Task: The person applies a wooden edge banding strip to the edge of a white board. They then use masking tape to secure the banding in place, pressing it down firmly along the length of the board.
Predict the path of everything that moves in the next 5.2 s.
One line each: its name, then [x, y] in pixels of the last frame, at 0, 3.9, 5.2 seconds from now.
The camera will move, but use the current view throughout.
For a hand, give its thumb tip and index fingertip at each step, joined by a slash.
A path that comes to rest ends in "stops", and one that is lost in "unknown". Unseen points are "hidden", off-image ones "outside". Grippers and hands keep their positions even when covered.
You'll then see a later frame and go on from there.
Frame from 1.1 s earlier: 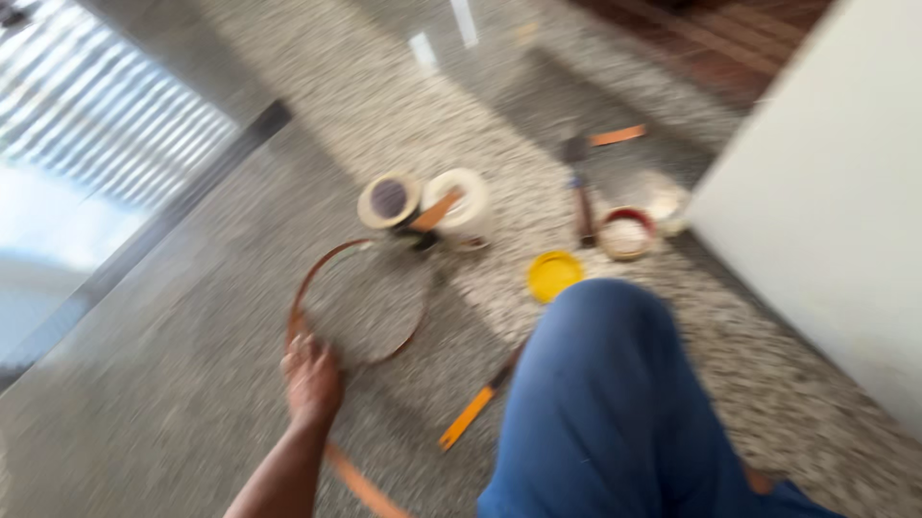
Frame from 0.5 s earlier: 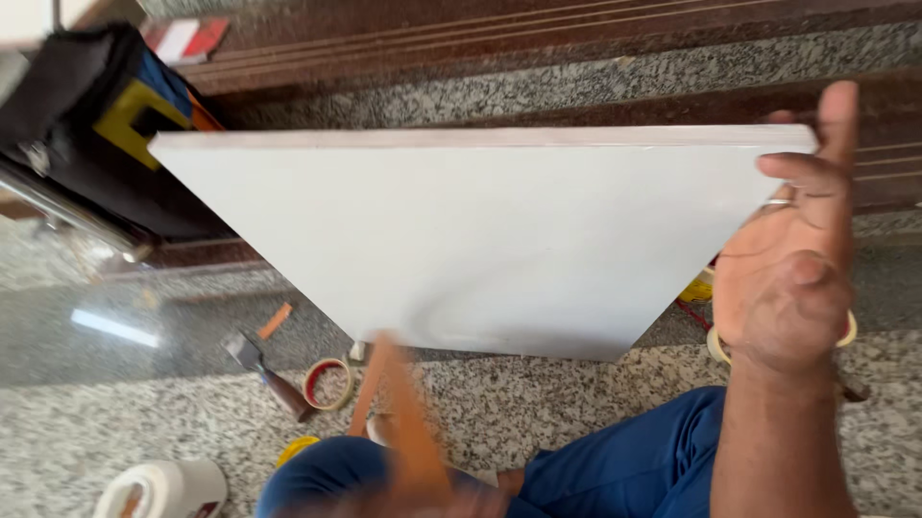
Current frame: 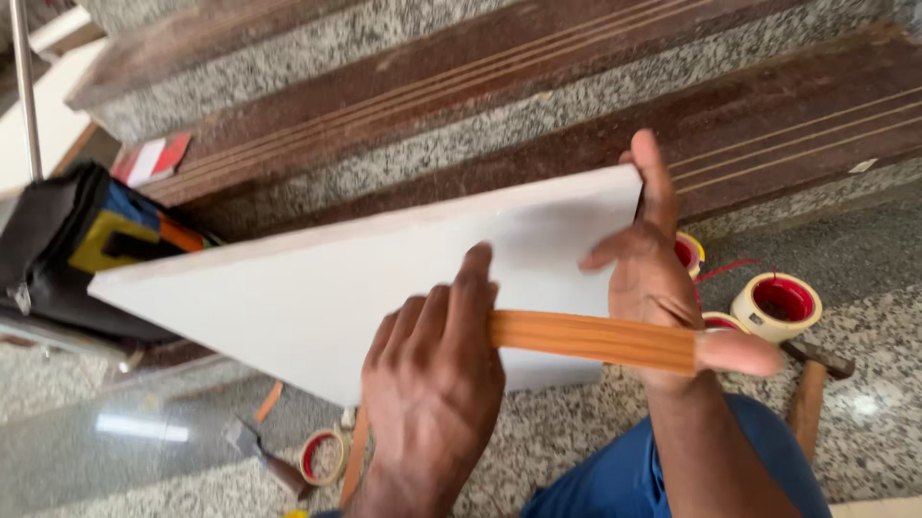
wood-grain edge banding strip: [526, 331] [347, 242] [389, 246]
left hand: [472, 292]/[467, 250] [149, 291]/[153, 271] unknown
right hand: [763, 344]/[584, 277] [633, 193]/[661, 158] [600, 220]/[610, 197]

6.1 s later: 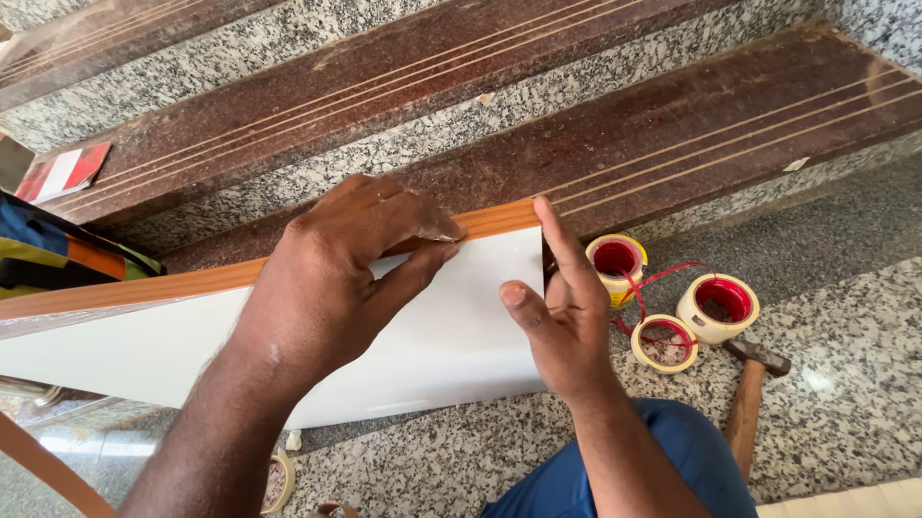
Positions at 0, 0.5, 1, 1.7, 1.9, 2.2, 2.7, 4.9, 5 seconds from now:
wood-grain edge banding strip: [230, 278] [227, 273] [226, 273] [222, 274] [226, 276] [226, 275] [213, 270] [247, 263] [249, 262]
left hand: [448, 255]/[441, 239] [449, 256]/[444, 238] [445, 250]/[437, 245] [446, 249]/[441, 243] [448, 251]/[443, 242] [451, 251]/[445, 237] [459, 241]/[450, 225] [84, 388]/[19, 328] [168, 377]/[44, 292]
right hand: [513, 295]/[540, 208] [522, 294]/[545, 211] [529, 292]/[539, 203] [532, 263]/[547, 178] [526, 244]/[519, 205] [531, 233]/[520, 217] [531, 242]/[520, 217] unknown

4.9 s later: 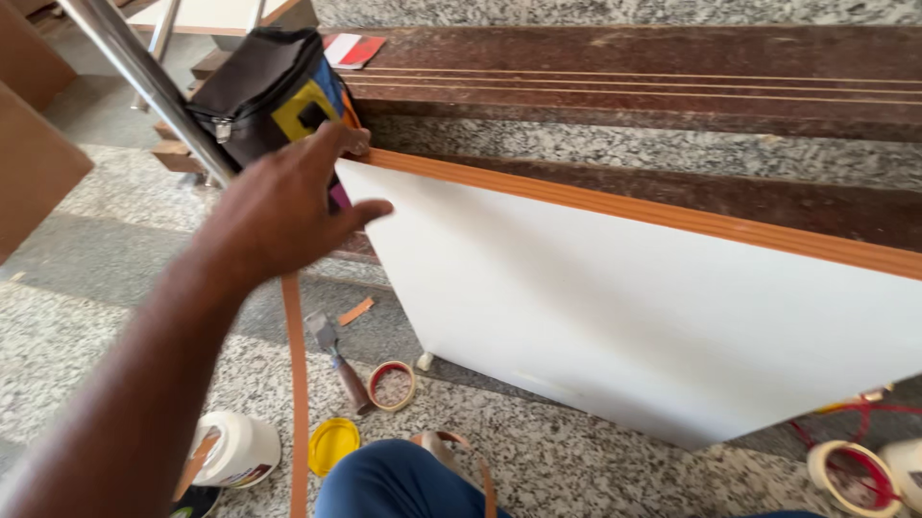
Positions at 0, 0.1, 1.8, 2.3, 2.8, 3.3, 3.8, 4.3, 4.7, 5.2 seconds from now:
wood-grain edge banding strip: [483, 178] [504, 179] [489, 164] [498, 165] [511, 167] [532, 169] [537, 177] stops
masking tape roll with red core: [390, 386] [390, 386] [390, 386] [390, 386] [403, 375] [594, 363] [765, 388] [771, 372] outside outside
left hand: [384, 218]/[358, 146] [465, 245]/[419, 129] [387, 201]/[365, 130] [380, 235]/[352, 183] [411, 400]/[397, 401] [574, 400]/[575, 380] [778, 439]/[754, 409] [790, 420]/[764, 387] [903, 467]/[909, 438] [901, 467]/[896, 435]

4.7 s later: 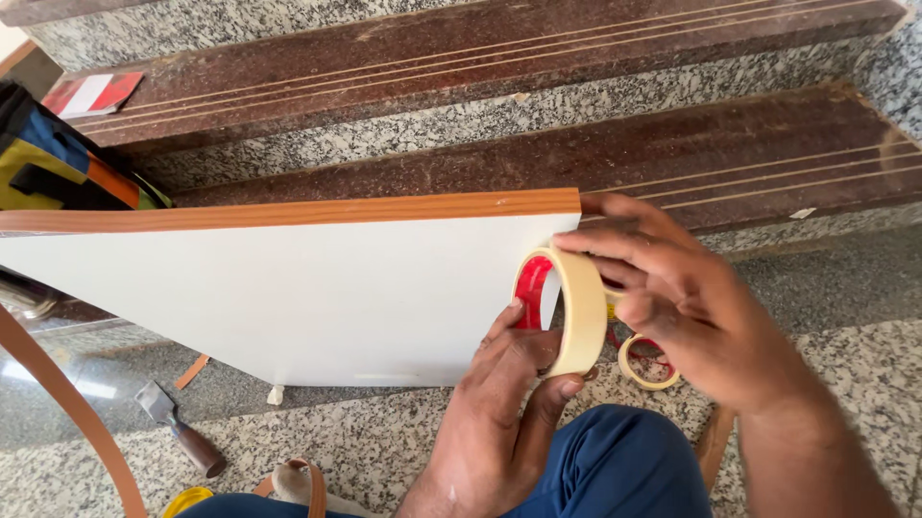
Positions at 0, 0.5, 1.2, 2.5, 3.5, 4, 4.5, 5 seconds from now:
masking tape roll with red core: [559, 311] [565, 313] [555, 306] [563, 312] [560, 306] [551, 312] [444, 330] [398, 235]
left hand: [572, 378]/[572, 353] [577, 377]/[570, 352] [564, 289]/[576, 328] [557, 264]/[585, 300] [558, 261]/[589, 294] [529, 255]/[577, 295] [498, 341]/[479, 343] [450, 265]/[432, 186]
right hand: [624, 293]/[569, 245] [626, 258]/[610, 250] [583, 143]/[585, 159] [548, 192]/[520, 216] [550, 229]/[546, 212] [541, 236]/[550, 237] [592, 215]/[544, 225] [594, 212]/[543, 213]

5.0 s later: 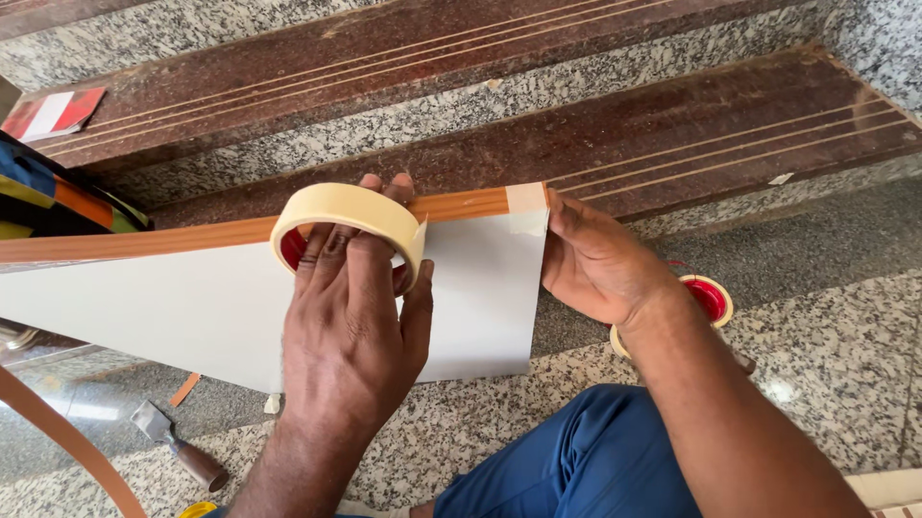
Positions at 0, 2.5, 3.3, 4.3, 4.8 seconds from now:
wood-grain edge banding strip: [209, 236] [172, 236] [181, 233] [79, 275] [79, 275]
masking tape roll with red core: [349, 240] outside outside [487, 295] [508, 282]
left hand: [416, 264]/[387, 186] [96, 285]/[35, 259] [88, 265]/[15, 204] [511, 303]/[528, 334] [506, 267]/[546, 290]
right hand: [559, 199]/[511, 203] [561, 192]/[552, 152] [586, 209]/[584, 178] [506, 198]/[525, 207] [490, 165]/[499, 164]

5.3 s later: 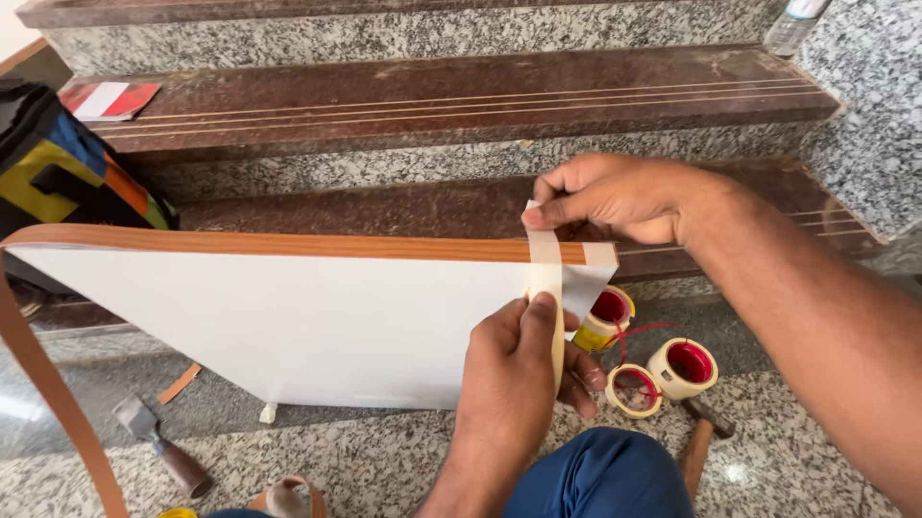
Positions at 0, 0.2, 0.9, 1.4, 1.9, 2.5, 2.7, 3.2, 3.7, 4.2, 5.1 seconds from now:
masking tape roll with red core: [550, 338] [550, 336] [558, 334] [558, 333] [584, 383] [552, 356] [542, 352] [534, 350] [538, 296] [533, 299] [522, 306]
left hand: [542, 294]/[580, 328] [540, 280]/[571, 325] [543, 269]/[577, 318] [537, 276]/[578, 312] [599, 369]/[610, 381] [576, 363]/[588, 364] [564, 362]/[577, 362] [566, 381]/[565, 356] [566, 337]/[564, 330] [574, 339]/[562, 318] [522, 292]/[543, 330]
right hand: [525, 220]/[540, 223] [539, 231]/[525, 238] [541, 251]/[544, 236] [546, 261]/[564, 250] [537, 283]/[571, 256] [607, 217]/[578, 220] [606, 209]/[585, 210] [590, 205]/[588, 196] [572, 264]/[555, 240] [572, 256]/[559, 246] [529, 152]/[527, 170]

